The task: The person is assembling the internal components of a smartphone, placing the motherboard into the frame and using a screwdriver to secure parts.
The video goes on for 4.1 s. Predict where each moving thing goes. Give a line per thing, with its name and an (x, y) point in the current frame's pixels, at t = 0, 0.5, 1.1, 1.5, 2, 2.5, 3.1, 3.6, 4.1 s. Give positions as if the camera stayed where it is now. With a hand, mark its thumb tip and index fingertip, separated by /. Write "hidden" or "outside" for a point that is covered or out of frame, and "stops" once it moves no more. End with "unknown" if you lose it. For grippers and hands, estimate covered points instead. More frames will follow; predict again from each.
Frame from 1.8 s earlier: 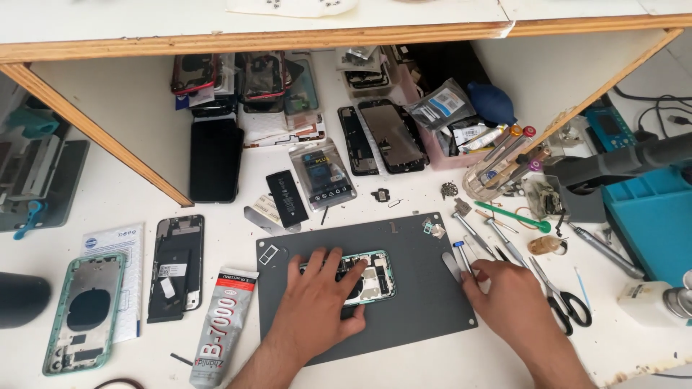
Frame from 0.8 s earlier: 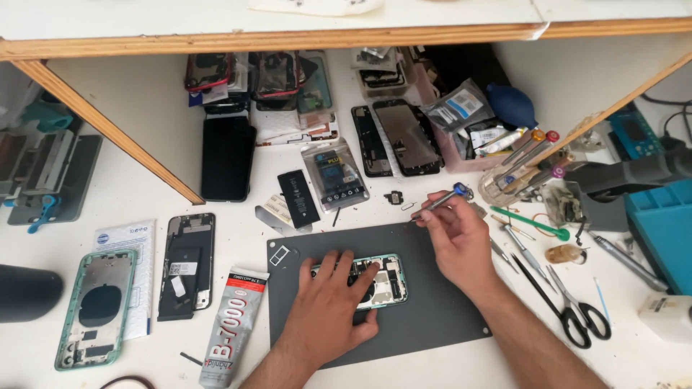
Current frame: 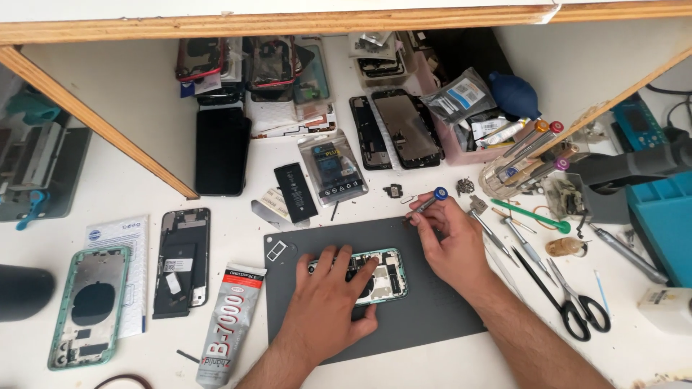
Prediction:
silver precision screwdriver with blue cap: (424, 205) (447, 189) (445, 194) (445, 195) (445, 195) (445, 195) (445, 195) (444, 196) (431, 207)
right hand: (418, 217)/(420, 206) (431, 208)/(443, 180) (434, 203)/(450, 191) (434, 204)/(450, 191) (433, 204)/(449, 192) (434, 204)/(452, 192) (433, 205)/(452, 192) (433, 206)/(452, 191) (415, 228)/(427, 193)

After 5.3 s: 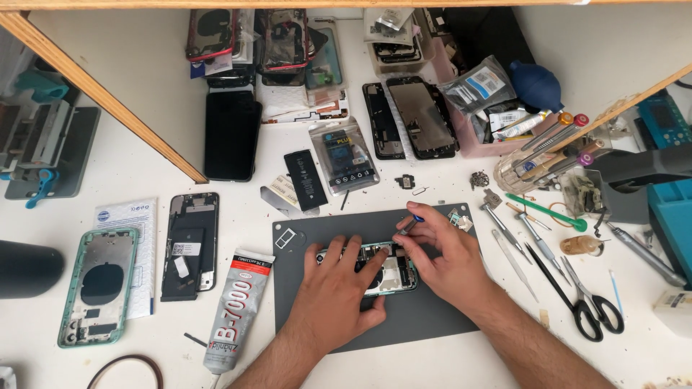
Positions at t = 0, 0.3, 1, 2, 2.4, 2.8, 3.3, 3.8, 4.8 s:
silver precision screwdriver with blue cap: (408, 228) (404, 233) (403, 239) (403, 240) (404, 239) (403, 237) (434, 210) (485, 197) (461, 208)
right hand: (401, 241)/(409, 207) (397, 243)/(405, 217) (397, 247)/(400, 231) (398, 245)/(406, 226) (403, 244)/(404, 227) (398, 248)/(400, 223) (422, 230)/(446, 182) (467, 211)/(478, 193) (449, 227)/(495, 176)

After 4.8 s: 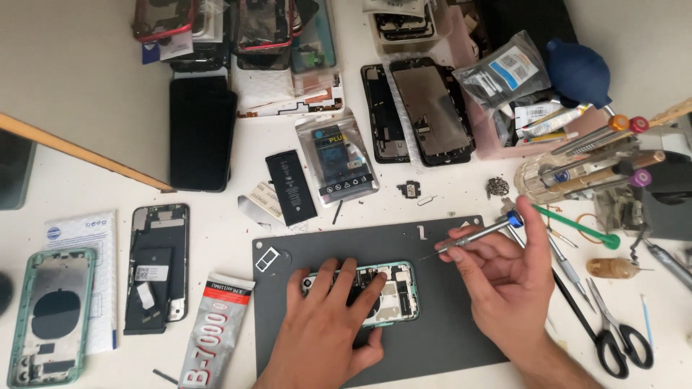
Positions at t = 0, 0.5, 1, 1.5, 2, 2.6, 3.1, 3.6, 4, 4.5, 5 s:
silver precision screwdriver with blue cap: (476, 236) (520, 240) (467, 251) (416, 266) (431, 262) (484, 218) (475, 223) (458, 229) (449, 231) (489, 234) (491, 236)
right hand: (460, 257)/(521, 200) (488, 250)/(586, 215) (445, 264)/(501, 227) (406, 278)/(432, 247) (415, 277)/(448, 237) (469, 230)/(473, 218) (462, 235)/(467, 224) (444, 239)/(451, 227) (436, 241)/(438, 235) (477, 247)/(491, 214) (478, 249)/(524, 206)

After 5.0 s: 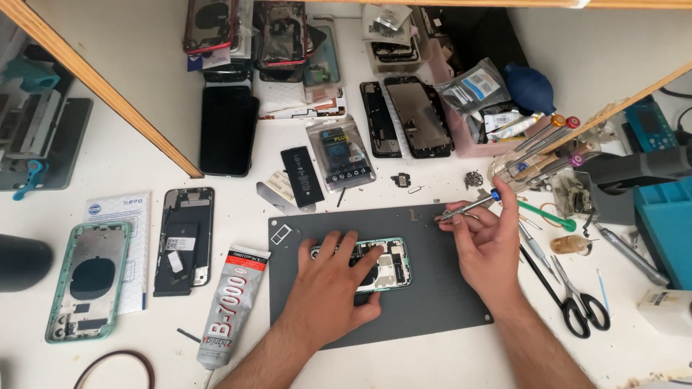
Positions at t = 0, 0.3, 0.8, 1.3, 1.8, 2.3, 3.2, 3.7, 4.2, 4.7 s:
silver precision screwdriver with blue cap: (468, 206) (468, 207) (467, 207) (460, 215) (410, 234) (406, 233) (398, 240) (389, 247) stops
right hand: (458, 218)/(492, 180) (457, 217)/(487, 182) (457, 217)/(487, 184) (452, 228)/(488, 187) (400, 251)/(422, 214) (397, 249)/(417, 214) (393, 252)/(409, 222) (381, 258)/(392, 237) (392, 251)/(396, 236) (396, 252)/(394, 237)

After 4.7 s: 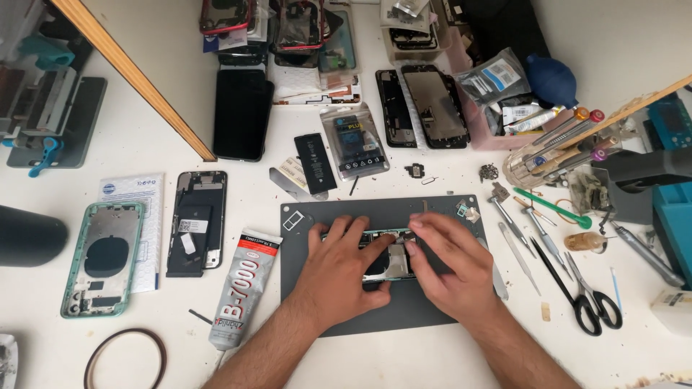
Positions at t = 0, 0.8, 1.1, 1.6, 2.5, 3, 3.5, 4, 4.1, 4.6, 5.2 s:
silver precision screwdriver with blue cap: (408, 236) (407, 235) (409, 235) (463, 219) (463, 190) (458, 184) (446, 188) (457, 184) (476, 183) (489, 196) (485, 197)
left hand: (387, 286)/(389, 237) (386, 286)/(389, 238) (387, 286)/(389, 238) (388, 286)/(389, 238) (384, 285)/(384, 242) (383, 285)/(371, 253) stops
right hand: (412, 242)/(412, 226) (411, 240)/(414, 227) (409, 241)/(414, 229) (465, 226)/(491, 198) (449, 210)/(478, 167) (443, 201)/(476, 167) (432, 204)/(462, 170) (439, 202)/(474, 165) (454, 203)/(499, 161) (466, 211)/(512, 177) (462, 212)/(506, 178)

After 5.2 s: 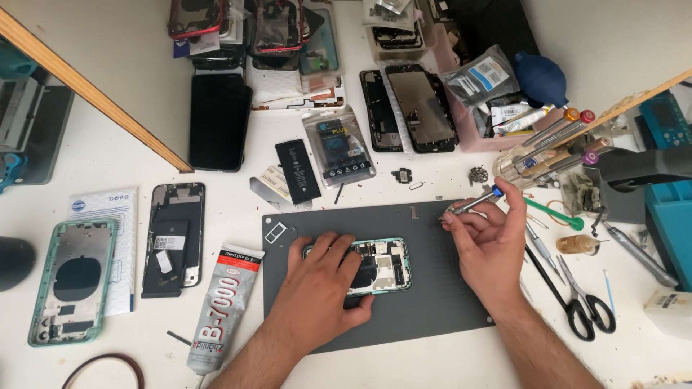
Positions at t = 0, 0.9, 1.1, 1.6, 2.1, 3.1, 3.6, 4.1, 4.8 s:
silver precision screwdriver with blue cap: (472, 203) (431, 218) (401, 223) (397, 227) (395, 227) (388, 235) (389, 235) (386, 238) (388, 233)
right hand: (450, 219)/(494, 183) (413, 240)/(452, 195) (389, 237)/(409, 201) (388, 240)/(408, 208) (386, 241)/(402, 209) (379, 245)/(391, 220) (388, 246)/(390, 218) (385, 246)/(388, 224) (389, 242)/(392, 217)

